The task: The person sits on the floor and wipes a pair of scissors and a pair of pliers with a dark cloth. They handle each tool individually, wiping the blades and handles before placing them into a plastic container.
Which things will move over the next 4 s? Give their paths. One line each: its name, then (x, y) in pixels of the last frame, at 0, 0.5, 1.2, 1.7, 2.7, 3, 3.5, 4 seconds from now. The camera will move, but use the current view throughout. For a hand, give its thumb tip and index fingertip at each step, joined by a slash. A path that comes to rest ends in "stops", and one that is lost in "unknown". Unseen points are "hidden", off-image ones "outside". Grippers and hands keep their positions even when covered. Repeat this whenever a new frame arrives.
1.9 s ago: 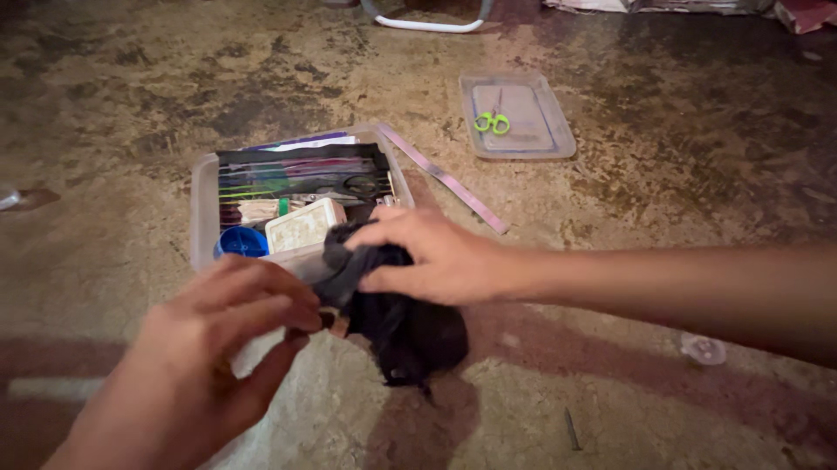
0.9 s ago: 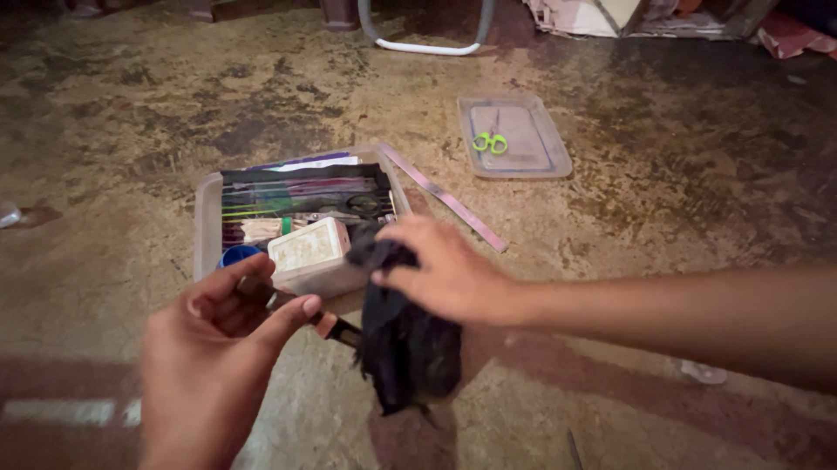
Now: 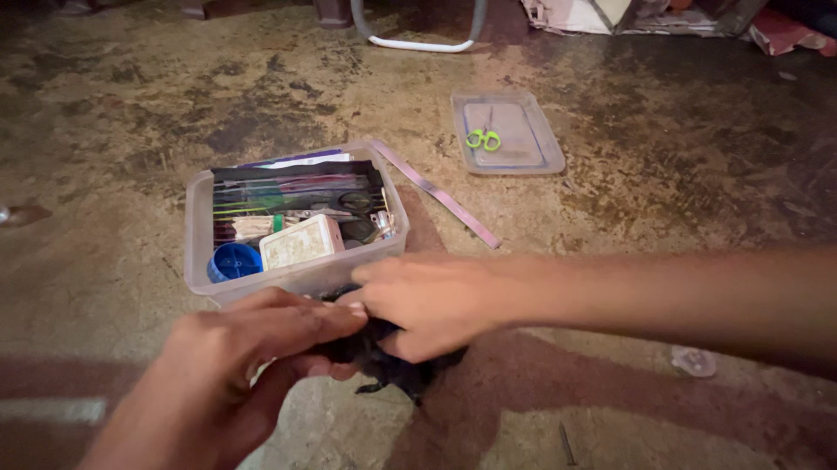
dark cloth: (399, 355) (386, 342) (390, 346) (386, 371) (396, 362) (401, 362) (396, 318) (400, 365)
pliers with orange and black handles: (333, 350) (326, 324) (328, 331) (338, 306) (338, 336) (343, 344) (323, 362) (349, 369)
left hand: (314, 366)/(351, 315) (289, 322)/(295, 312) (298, 324)/(272, 337) (320, 297)/(290, 305) (327, 318)/(330, 311) (336, 336)/(320, 313) (311, 380)/(285, 370) (321, 377)/(314, 369)
right hand: (371, 352)/(352, 324) (383, 332)/(364, 297) (387, 311)/(391, 303) (359, 346)/(320, 344) (363, 350)/(329, 296) (372, 352)/(336, 315) (384, 269)/(378, 243) (393, 368)/(359, 348)

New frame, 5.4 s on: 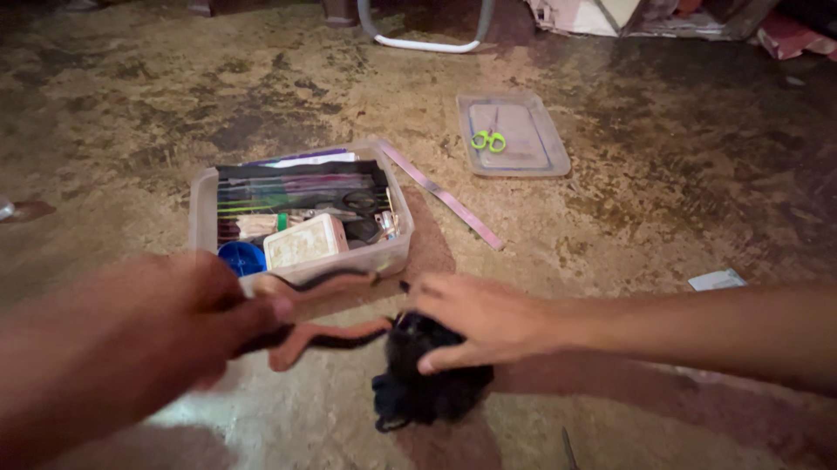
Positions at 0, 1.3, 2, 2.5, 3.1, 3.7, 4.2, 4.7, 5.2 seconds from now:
dark cloth: (429, 376) (454, 327) stops
pliers with orange and black handles: (294, 320) (337, 321) (343, 247) (348, 125) (292, 196) (299, 203) (307, 189) (405, 153) (405, 153)
left hand: (277, 303)/(221, 368) (181, 170)/(189, 233) (202, 169)/(179, 131) (265, 238)/(249, 194) (240, 260)/(234, 205) (252, 262)/(254, 227) (275, 247)/(265, 198) (365, 196)/(378, 162) (431, 218)/(450, 175)
right hand: (429, 372)/(416, 316) (354, 307)/(407, 360) (361, 279)/(344, 297) (372, 197)/(384, 179) (345, 228)/(343, 209) (359, 231)/(316, 204) (386, 212)/(337, 183) (547, 185)/(504, 157) (568, 181)/(553, 166)

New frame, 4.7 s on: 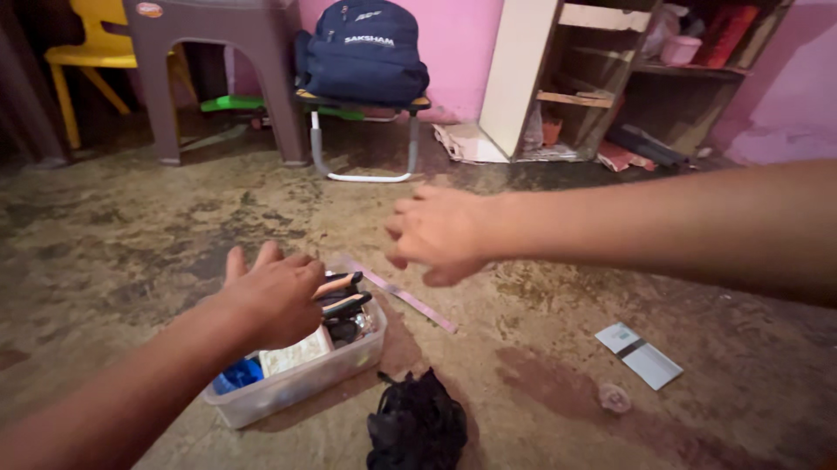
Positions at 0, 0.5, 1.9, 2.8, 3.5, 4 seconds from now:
green-handled scissors: (411, 248) (411, 248) (423, 249) (434, 297) (434, 313) (392, 416)
clear plastic lid: (421, 247) (421, 247) (421, 247) (410, 292) (387, 329) (387, 329)
left hand: (307, 311)/(316, 283) (361, 321)/(373, 286) (408, 342)/(424, 294) (407, 349)/(416, 310) (381, 391)/(383, 338) (369, 432)/(378, 440)
right hand: (437, 286)/(406, 270) (461, 279)/(450, 268) (433, 272)/(425, 268) (448, 307)/(445, 284) (439, 318)/(439, 306) (417, 425)/(405, 409)

